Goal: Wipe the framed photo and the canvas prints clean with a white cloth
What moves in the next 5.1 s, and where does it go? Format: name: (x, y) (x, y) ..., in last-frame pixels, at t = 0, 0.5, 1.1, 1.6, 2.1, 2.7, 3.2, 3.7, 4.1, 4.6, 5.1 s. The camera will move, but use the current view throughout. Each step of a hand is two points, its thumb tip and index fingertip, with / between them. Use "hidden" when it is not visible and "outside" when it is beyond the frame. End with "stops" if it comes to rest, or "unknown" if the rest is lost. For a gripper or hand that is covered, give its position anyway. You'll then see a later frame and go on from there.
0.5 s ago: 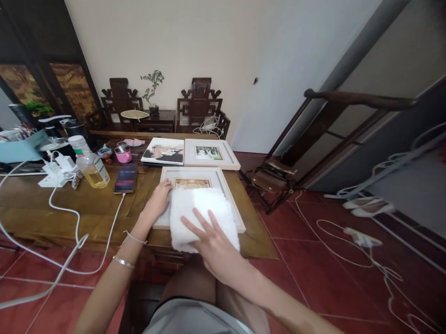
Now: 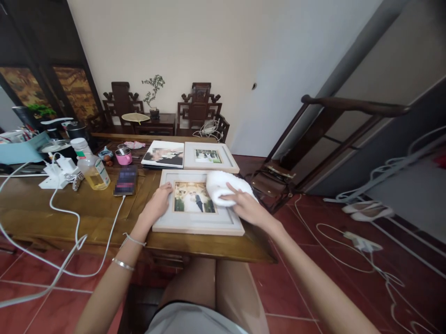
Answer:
white cloth: (230, 188) (244, 214) (224, 170) (234, 203) (187, 173) (208, 171) (184, 207) (222, 214) (185, 162) (220, 172) (244, 214)
left hand: (163, 198)/(175, 190) (163, 195)/(174, 190) (163, 195)/(175, 190) (163, 195)/(174, 190) (163, 196)/(177, 191) (170, 188)/(173, 179) (162, 181)/(166, 176) (167, 192)/(174, 191) (163, 198)/(175, 192) (164, 196)/(174, 189) (165, 195)/(174, 191)
right hand: (239, 207)/(217, 198) (254, 238)/(220, 228) (223, 185)/(208, 175) (242, 226)/(214, 212) (183, 188)/(171, 182) (198, 182)/(189, 175) (187, 223)/(167, 225) (223, 235)/(199, 229) (188, 176)/(173, 167) (222, 181)/(208, 181) (260, 218)/(227, 208)

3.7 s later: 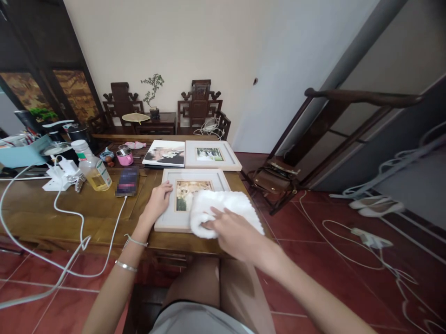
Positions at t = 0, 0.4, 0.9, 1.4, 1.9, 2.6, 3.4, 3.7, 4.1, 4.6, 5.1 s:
white cloth: (224, 212) (186, 161) (222, 170) (247, 212) (227, 183) (189, 220) (226, 175) (239, 207) (226, 177) (230, 217) (216, 169)
right hand: (226, 234)/(201, 228) (190, 175)/(174, 166) (224, 179)/(210, 180) (264, 216)/(229, 207) (227, 198)/(210, 191) (169, 239)/(164, 231) (229, 188)/(211, 181) (246, 227)/(219, 218) (229, 192)/(212, 180) (240, 239)/(208, 230) (212, 183)/(200, 173)

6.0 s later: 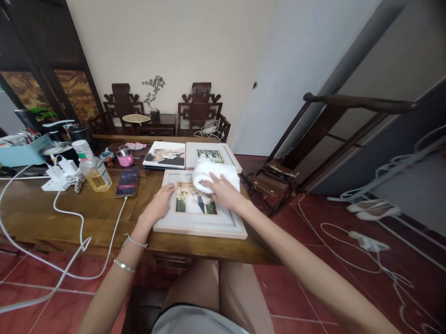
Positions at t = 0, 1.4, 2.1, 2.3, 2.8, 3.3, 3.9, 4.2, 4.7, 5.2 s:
white cloth: (215, 177) (206, 211) (190, 178) (189, 202) (238, 203) (179, 173) (235, 191) (242, 219) (227, 181) (225, 212)
left hand: (165, 199)/(177, 187) (165, 200)/(176, 187) (171, 186)/(170, 174) (166, 183)/(168, 174) (167, 200)/(178, 190) stops
right hand: (217, 194)/(199, 182) (215, 230)/(183, 228) (185, 195)/(170, 190) (191, 220)/(167, 217) (247, 223)/(217, 211) (179, 186)/(166, 182) (245, 208)/(218, 205) (262, 236)/(226, 222) (230, 193)/(211, 186) (233, 236)/(205, 220)

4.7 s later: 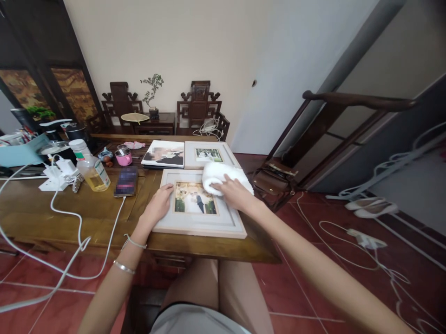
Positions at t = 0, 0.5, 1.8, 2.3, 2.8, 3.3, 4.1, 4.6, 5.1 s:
white cloth: (226, 180) (224, 211) (199, 198) (205, 175) (222, 220) (233, 184) (222, 219) (211, 173) (204, 219)
right hand: (229, 192)/(210, 185) (232, 235)/(204, 219) (203, 216)/(179, 211) (199, 191)/(184, 183) (231, 254)/(200, 241) (241, 202)/(218, 194) (237, 248)/(201, 235) (210, 189)/(194, 181) (218, 244)/(185, 232)

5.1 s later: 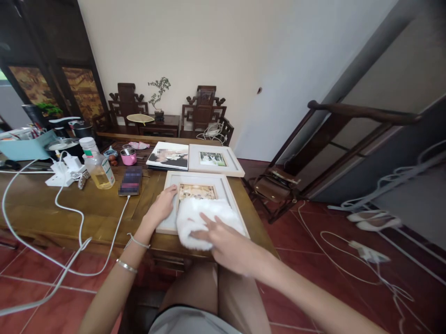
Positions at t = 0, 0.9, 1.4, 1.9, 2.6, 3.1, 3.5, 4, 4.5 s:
white cloth: (208, 222) (209, 177) (200, 192) (221, 165) (207, 204) (193, 195) (214, 221) (231, 184) (241, 227)
left hand: (167, 200)/(180, 191) (167, 200)/(181, 191) (168, 199)/(181, 189) (168, 198)/(179, 189) (171, 195)/(180, 187) (171, 184)/(172, 176) (171, 194)/(176, 187) (169, 199)/(182, 192) (169, 198)/(181, 191)
right hand: (221, 247)/(188, 234) (209, 189)/(195, 186) (206, 207)/(183, 202) (225, 179)/(204, 172) (217, 223)/(189, 213) (193, 213)/(168, 208) (225, 251)/(193, 237) (237, 199)/(218, 188) (256, 259)/(215, 243)

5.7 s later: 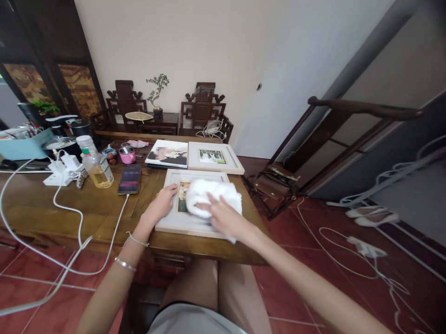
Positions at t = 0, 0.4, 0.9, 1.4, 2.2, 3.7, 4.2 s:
white cloth: (213, 199) (205, 184) (218, 209) (201, 204) (217, 178) (251, 218) (243, 224)
framed wedding photo with golden background: (199, 200) (199, 201) (200, 201) (201, 202) (202, 201) hidden (213, 140)
left hand: (169, 197)/(181, 189) (169, 196)/(180, 188) (170, 197)/(181, 188) (170, 197)/(182, 187) (170, 194)/(168, 179) unknown
right hand: (216, 217)/(194, 204) (207, 202)/(187, 195) (230, 215)/(202, 205) (210, 220)/(182, 219) (224, 191)/(203, 191) (255, 239)/(247, 246) (242, 140)/(240, 144)

